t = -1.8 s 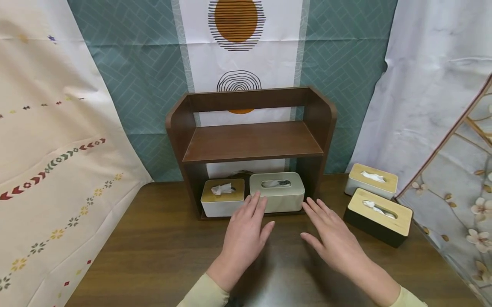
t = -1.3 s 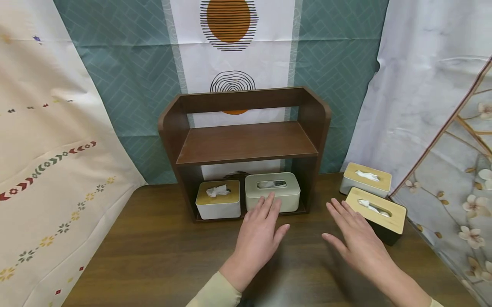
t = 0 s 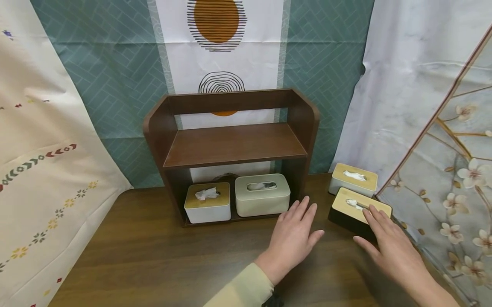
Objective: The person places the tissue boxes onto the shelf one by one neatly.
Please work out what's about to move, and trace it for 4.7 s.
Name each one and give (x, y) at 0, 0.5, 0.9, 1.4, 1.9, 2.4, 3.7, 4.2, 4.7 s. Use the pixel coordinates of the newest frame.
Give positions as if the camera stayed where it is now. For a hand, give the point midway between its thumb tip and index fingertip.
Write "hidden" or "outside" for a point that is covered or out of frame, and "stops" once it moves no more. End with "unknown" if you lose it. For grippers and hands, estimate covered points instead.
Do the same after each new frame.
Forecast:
black tissue box with wooden lid: (360, 212) (360, 212) (360, 212) (360, 212) (360, 212) (362, 212) (360, 215) (356, 219) (352, 223)
left hand: (318, 219) (329, 216) (339, 215) (344, 214) (347, 213) (347, 214) (344, 220) (342, 226) (338, 232)
right hand: (357, 224) (368, 225) (373, 226) (376, 227) (377, 229) (376, 231) (374, 234) (373, 237) (369, 240)

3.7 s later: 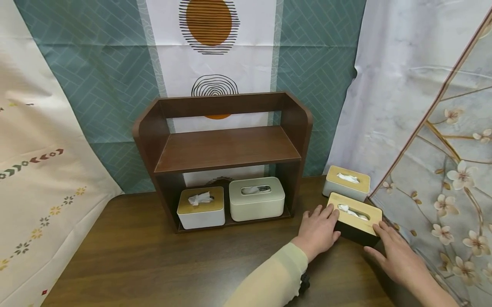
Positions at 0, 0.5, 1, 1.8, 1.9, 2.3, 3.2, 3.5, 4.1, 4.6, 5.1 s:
black tissue box with wooden lid: (354, 217) (350, 222) (347, 225) (338, 231) (335, 232) (329, 234) (313, 236) (307, 237) stops
left hand: (338, 223) (336, 229) (332, 235) (323, 244) (321, 245) (316, 248) (298, 253) (293, 253) (291, 242) stops
right hand: (368, 236) (367, 239) (363, 243) (354, 246) (353, 247) (347, 249) (329, 252) (324, 252) (322, 240) stops

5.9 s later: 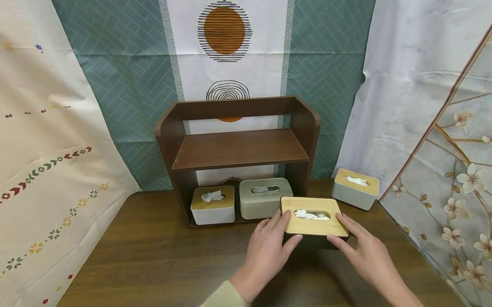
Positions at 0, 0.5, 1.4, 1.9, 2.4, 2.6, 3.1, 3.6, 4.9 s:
black tissue box with wooden lid: (312, 221) (305, 207) (284, 171) (273, 152) (268, 141) stops
left hand: (293, 225) (285, 212) (263, 175) (252, 156) (248, 142) stops
right hand: (331, 226) (326, 212) (307, 173) (294, 152) (287, 138) stops

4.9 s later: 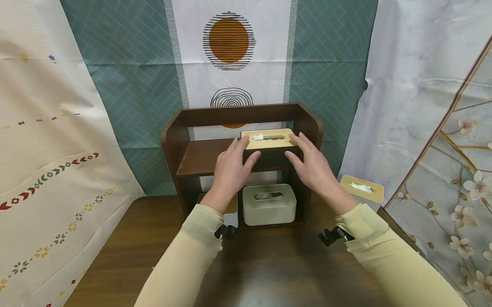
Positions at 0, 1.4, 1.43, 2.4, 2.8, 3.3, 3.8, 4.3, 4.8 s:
left hand: (251, 144) (278, 191) (279, 192) (302, 210) (309, 213) (318, 215) (324, 216) (331, 216) (337, 217)
right hand: (287, 144) (305, 197) (306, 198) (329, 209) (339, 211) (349, 212) (355, 212) (361, 212) (364, 211)

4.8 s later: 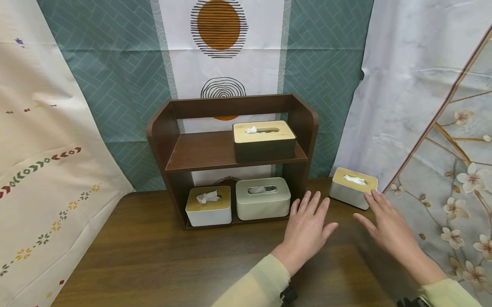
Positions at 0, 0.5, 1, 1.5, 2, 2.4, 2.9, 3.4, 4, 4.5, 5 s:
grey tissue box with wooden lid: (354, 187) (354, 187) (354, 187) (353, 186) (354, 186) (354, 188) (353, 192) (353, 196) (353, 197) (352, 204) (350, 208)
left hand: (332, 212) (334, 213) (336, 211) (336, 209) (337, 206) (336, 207) (337, 208) (339, 206) (341, 202) (341, 205) (338, 213)
right hand: (358, 205) (358, 201) (353, 198) (352, 197) (352, 199) (354, 201) (355, 207) (357, 209) (359, 209) (358, 216) (358, 222)

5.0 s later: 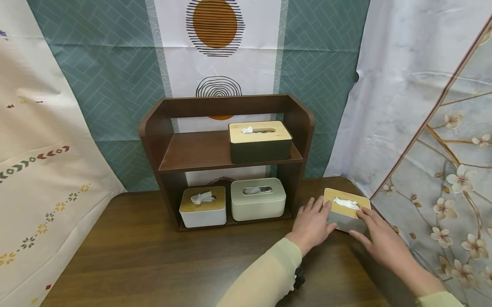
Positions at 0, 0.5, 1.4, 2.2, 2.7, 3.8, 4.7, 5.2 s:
grey tissue box with wooden lid: (345, 209) (343, 215) (334, 225) (323, 230) (323, 229) (308, 231) (271, 224) (245, 212)
left hand: (332, 214) (330, 220) (322, 233) (310, 238) (306, 232) (290, 233) (252, 227) (223, 220)
right hand: (352, 222) (350, 228) (342, 239) (334, 240) (334, 233) (322, 235) (287, 225) (261, 214)

